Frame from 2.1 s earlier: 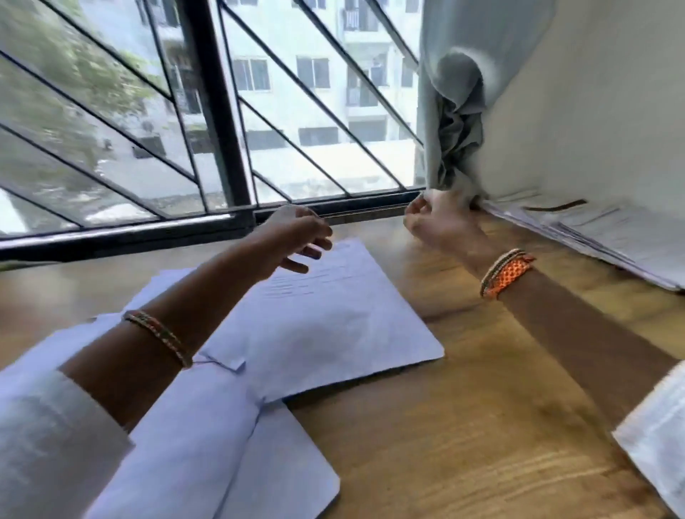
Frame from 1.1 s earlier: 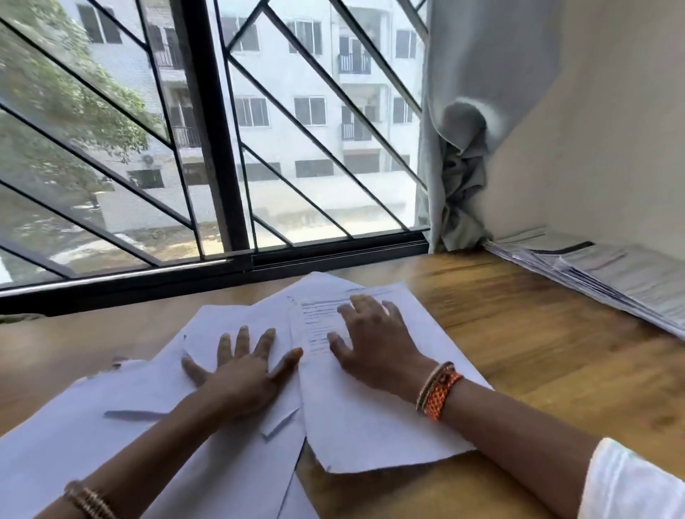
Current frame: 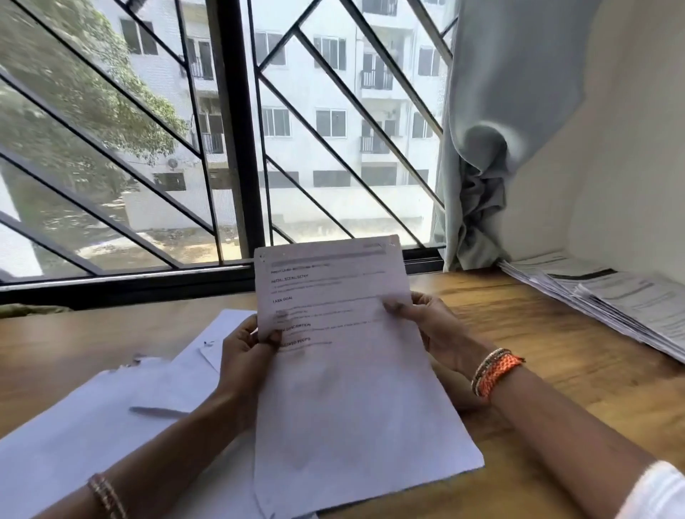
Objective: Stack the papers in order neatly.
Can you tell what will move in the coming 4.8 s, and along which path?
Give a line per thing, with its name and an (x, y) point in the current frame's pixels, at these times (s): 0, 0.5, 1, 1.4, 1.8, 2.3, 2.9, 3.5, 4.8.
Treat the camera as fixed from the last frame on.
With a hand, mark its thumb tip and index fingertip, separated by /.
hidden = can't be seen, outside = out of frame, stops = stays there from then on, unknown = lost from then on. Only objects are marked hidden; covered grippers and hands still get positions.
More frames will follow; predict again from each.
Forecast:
printed sheet with grey header, Section 1: (353, 369) (197, 404) (203, 400) (214, 395) (203, 372) (197, 367) (209, 336) (222, 359) (93, 306)
black-banded sheet titled cold relief powder: (214, 351) (214, 351) (214, 351) (344, 339) (350, 348) (398, 242) (358, 296) (366, 320) (508, 361)
left hand: (282, 336)/(289, 317) (141, 350)/(162, 338) (137, 367)/(168, 350) (141, 365)/(169, 341) (142, 357)/(153, 340) (125, 346)/(133, 334) (173, 326)/(173, 300) (183, 326)/(184, 312) outside
right hand: (381, 306)/(376, 304) (382, 314)/(385, 315) (301, 430)/(292, 350) (323, 389)/(311, 355) (339, 383)/(324, 381) (398, 190)/(386, 191) (394, 216)/(389, 213) (402, 239)/(395, 251) (193, 489)/(230, 390)

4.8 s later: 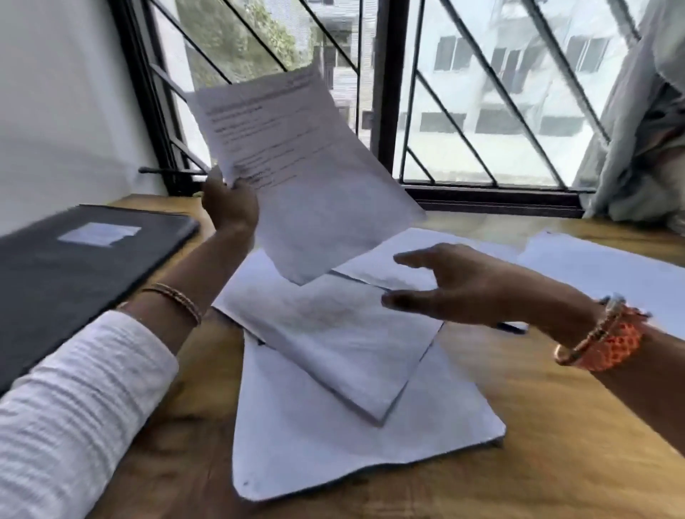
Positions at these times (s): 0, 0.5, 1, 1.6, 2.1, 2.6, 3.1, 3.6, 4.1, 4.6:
printed sheet with grey header, Section 1: (300, 177) (251, 186) (271, 243) (296, 213) (293, 215) (293, 216) (293, 213) (291, 213) (376, 236) (324, 233)
black-banded sheet titled Family Photo Wall: (337, 326) (293, 295) (386, 154) (413, 159) (413, 161) (417, 154) (418, 148) (423, 144) (584, 102) outside
left hand: (232, 180)/(226, 165) (182, 204)/(178, 183) (231, 169)/(232, 162) (256, 174)/(261, 156) (254, 181)/(259, 164) (256, 177)/(261, 160) (257, 178)/(261, 160) (257, 180)/(262, 163) (319, 196)/(325, 183) (279, 201)/(285, 192)
right hand: (379, 297)/(392, 253) (330, 327)/(315, 315) (456, 147)/(446, 161) (465, 181)/(458, 177) (464, 182)/(464, 179) (463, 182)/(460, 180) (463, 183)/(459, 181) (468, 183)/(463, 182) (665, 149)/(641, 104) (635, 330)/(631, 289)

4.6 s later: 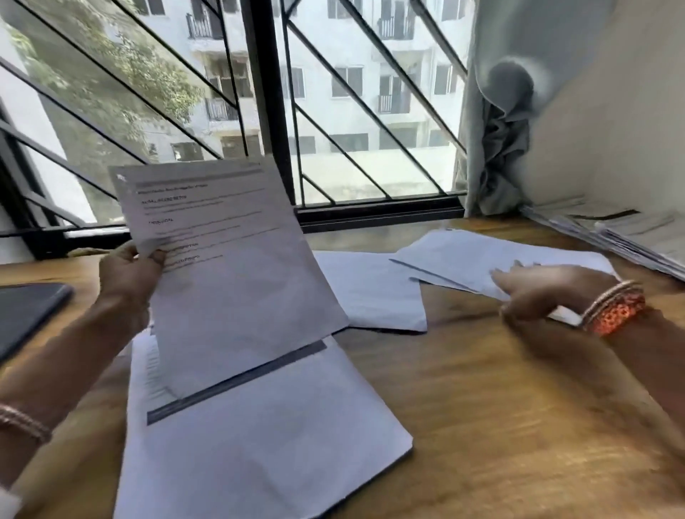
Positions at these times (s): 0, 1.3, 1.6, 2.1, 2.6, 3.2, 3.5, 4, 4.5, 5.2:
printed sheet with grey header, Section 1: (225, 273) (159, 287) (164, 296) (164, 300) (199, 269) (257, 291) (180, 288) (147, 272) (188, 304) (184, 306)
black-banded sheet titled Drop Essential Oil: (257, 423) (331, 296) (326, 295) (325, 301) (389, 186) hidden hidden hidden hidden hidden
second printed sheet with grey header: (369, 289) (369, 289) (369, 289) (369, 289) (369, 289) (369, 289) (369, 289) (356, 274) (302, 252) (294, 258)
left hand: (166, 248)/(170, 238) (90, 254)/(95, 241) (118, 251)/(122, 237) (123, 246)/(127, 235) (103, 241)/(107, 230) (180, 261)/(186, 254) (109, 262)/(106, 248) (68, 260)/(55, 257) (135, 254)/(140, 244) (140, 255)/(140, 237)
right hand: (509, 307)/(501, 273) (379, 283)/(346, 249) (376, 288)/(347, 266) (378, 289)/(351, 275) (441, 218)/(413, 181) (318, 291)/(298, 240) (330, 320)/(344, 266) (406, 288)/(379, 274) (352, 268)/(343, 244) (350, 267)/(346, 249)

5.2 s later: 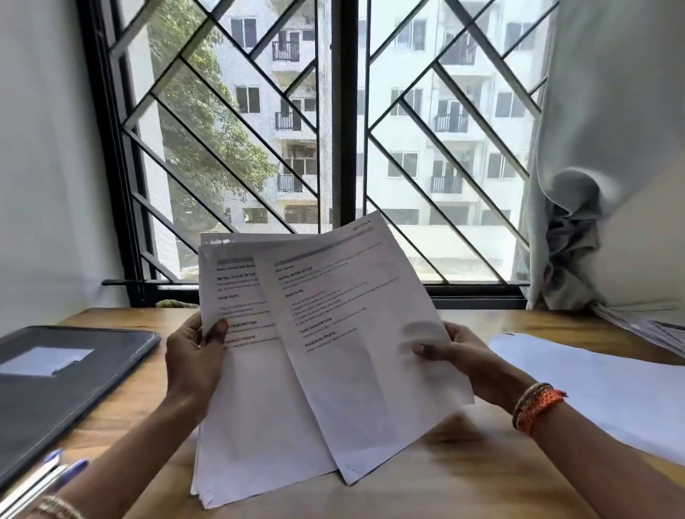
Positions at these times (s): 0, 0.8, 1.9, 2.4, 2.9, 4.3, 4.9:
printed sheet with grey header, Section 1: (252, 375) (272, 384) (277, 365) (286, 358) (312, 379) (390, 388) (376, 369)
black-banded sheet titled cold relief powder: outside outside outside outside outside (607, 398) (632, 363)
second printed sheet with grey header: (359, 342) (402, 385) (436, 363) (495, 304) (454, 397) outside outside
left hand: (225, 322)/(229, 306) (247, 326)/(253, 318) (230, 322)/(230, 325) (230, 325)/(229, 316) (261, 333)/(266, 323) (335, 342)/(332, 329) (326, 341)/(323, 327)
right hand: (411, 357)/(406, 337) (422, 344)/(417, 336) (453, 329)/(454, 327) (527, 288)/(532, 291) (433, 366)/(432, 363) (541, 451)/(537, 385) (604, 334)/(577, 305)

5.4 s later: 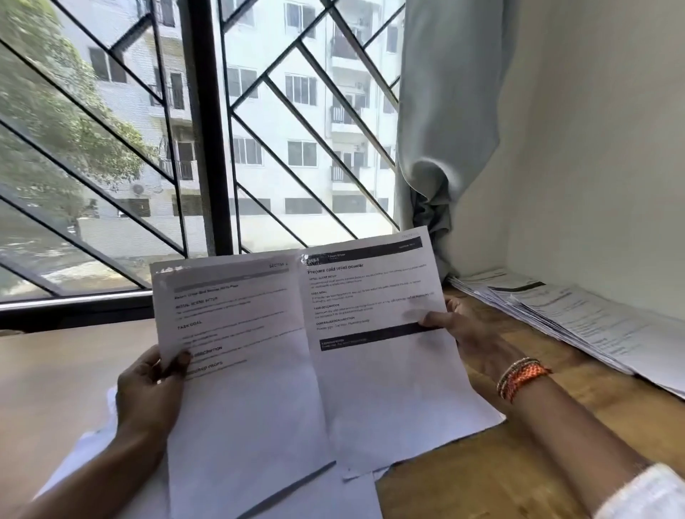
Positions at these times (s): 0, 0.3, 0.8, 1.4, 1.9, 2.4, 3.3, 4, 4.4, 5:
printed sheet with grey header, Section 1: (241, 380) (239, 386) (280, 372) (305, 333) (94, 345) (118, 380) (125, 318) (161, 383) (164, 382) (158, 373)
black-banded sheet titled cold relief powder: (391, 353) (383, 364) (452, 286) hidden hidden hidden hidden hidden hidden hidden
black-banded sheet titled Family Photo Wall: (321, 498) (321, 498) (321, 498) (321, 498) (321, 498) (304, 328) (235, 424) (308, 350) (306, 345) (340, 308)
left hand: (187, 353)/(188, 338) (190, 352)/(191, 336) (204, 334)/(207, 326) (234, 290)/(235, 291) outside (18, 348)/(31, 345) (88, 358)/(100, 347) (71, 350)/(88, 343) (67, 349)/(85, 343) (57, 340)/(68, 346)
right hand: (414, 322)/(409, 308) (407, 329)/(398, 310) (487, 300)/(481, 284) (359, 302)/(342, 313) (221, 463)/(234, 379) (321, 265)/(323, 249) (272, 351)/(291, 353) (351, 305)/(357, 312) (349, 293)/(354, 297) (398, 286)/(398, 288)

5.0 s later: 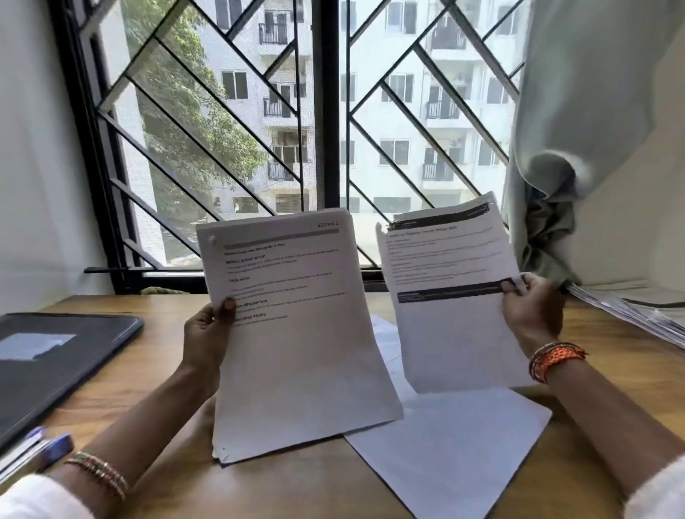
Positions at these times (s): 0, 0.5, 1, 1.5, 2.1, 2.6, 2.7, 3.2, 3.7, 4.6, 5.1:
printed sheet with grey header, Section 1: (294, 332) (269, 333) (275, 348) (277, 342) (330, 349) (348, 364) (352, 361) (380, 298) (374, 345) (374, 298) (378, 304)
black-banded sheet titled Family Photo Wall: (455, 294) (505, 358) (536, 354) (536, 354) (536, 354) (536, 354) (536, 354) (536, 354) (517, 350) (477, 237) (482, 237)
black-banded sheet titled Drop Essential Oil: hidden (176, 253) (193, 280) (195, 271) (248, 269) (252, 273) (252, 272) (294, 199) hidden hidden hidden
second printed sheet with grey header: (449, 433) (449, 433) (421, 459) (430, 397) (437, 349) hidden hidden hidden hidden hidden hidden
left hand: (233, 296)/(240, 301) (217, 292)/(203, 291) (225, 309)/(212, 309) (227, 302)/(223, 300) (275, 296)/(274, 309) (280, 306)/(282, 312) (283, 301)/(284, 310) (347, 254)/(341, 242) (333, 321)/(336, 327) (325, 300)/(327, 292) (339, 297)/(335, 291)
right hand: (509, 284)/(509, 286) (492, 313)/(500, 294) (411, 366)/(421, 364) (419, 308)/(421, 308) (428, 298)/(428, 302) (397, 325)/(398, 302) (403, 314)/(398, 300) (430, 265)/(425, 247) (522, 344)/(560, 333) (473, 305)/(465, 295) (464, 314)/(451, 300)

